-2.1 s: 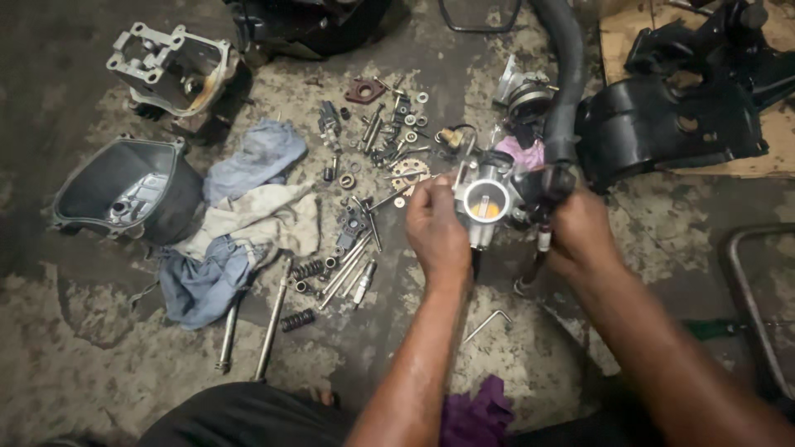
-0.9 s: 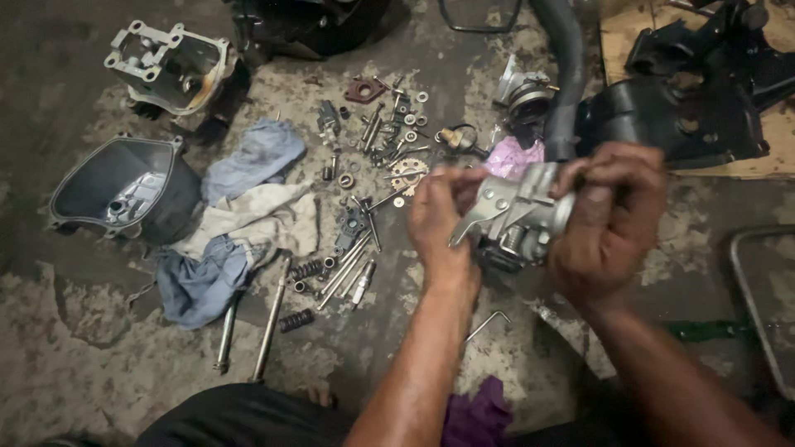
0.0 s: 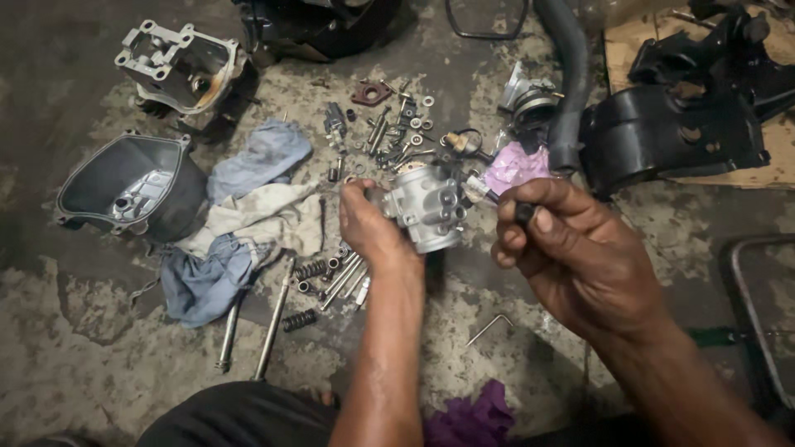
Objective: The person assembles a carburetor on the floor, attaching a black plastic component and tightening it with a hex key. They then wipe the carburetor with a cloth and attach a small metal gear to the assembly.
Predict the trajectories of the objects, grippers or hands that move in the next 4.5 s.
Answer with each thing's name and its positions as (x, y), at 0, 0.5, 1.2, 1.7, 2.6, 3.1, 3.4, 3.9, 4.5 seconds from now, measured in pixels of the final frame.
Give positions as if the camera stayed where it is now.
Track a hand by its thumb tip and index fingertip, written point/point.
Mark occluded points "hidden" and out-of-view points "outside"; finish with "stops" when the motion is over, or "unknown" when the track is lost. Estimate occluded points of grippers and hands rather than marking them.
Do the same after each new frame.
silver carburetor body with black hose: (426, 207) (449, 215) (444, 213) (440, 211) (426, 213) (436, 212) (433, 213) (437, 215) (449, 228)
left hand: (355, 188)/(366, 186) (372, 177)/(387, 179) (368, 172)/(381, 176) (370, 155)/(383, 167) (353, 156)/(366, 171) (365, 158)/(375, 174) (366, 155)/(377, 170) (370, 156)/(381, 175) (413, 153)/(418, 162)
right hand: (546, 217)/(526, 199) (506, 215)/(524, 175) (500, 219)/(513, 178) (495, 224)/(506, 191) (485, 222)/(505, 185) (494, 216)/(510, 183) (493, 224)/(503, 186) (491, 226)/(489, 215) (497, 252)/(497, 247)

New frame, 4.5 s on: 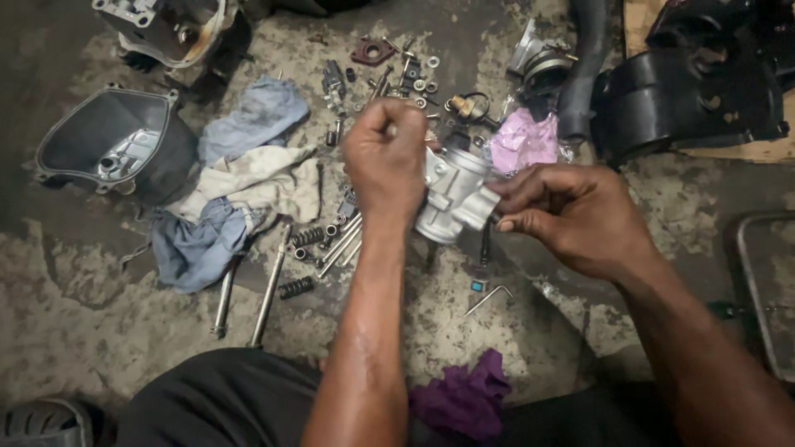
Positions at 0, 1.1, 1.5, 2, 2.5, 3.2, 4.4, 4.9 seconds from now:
silver carburetor body with black hose: (453, 195) (463, 197) (486, 242) (492, 256) (461, 200) (456, 191) stops
left hand: (416, 110)/(422, 121) (409, 119)/(426, 127) (485, 144)/(498, 156) (527, 177)/(536, 175) (403, 112)/(424, 129) (391, 99)/(413, 115) (375, 119)/(397, 129) (391, 109)/(412, 126)
right hand: (504, 222)/(505, 216) (508, 215)/(501, 194) (546, 156)/(538, 150) (545, 163)/(535, 161) (510, 213)/(513, 203) (512, 215)/(510, 209) (485, 199)/(492, 181) (489, 208)/(500, 193)

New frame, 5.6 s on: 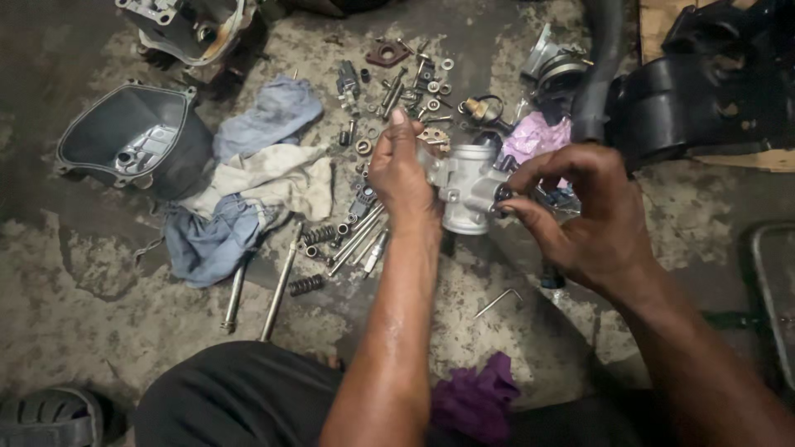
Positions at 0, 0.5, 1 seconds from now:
left hand: (395, 113)/(420, 128) (404, 114)/(425, 130) (405, 127)/(424, 142)
right hand: (506, 210)/(550, 167) (509, 202)/(527, 177) (500, 205)/(525, 165)

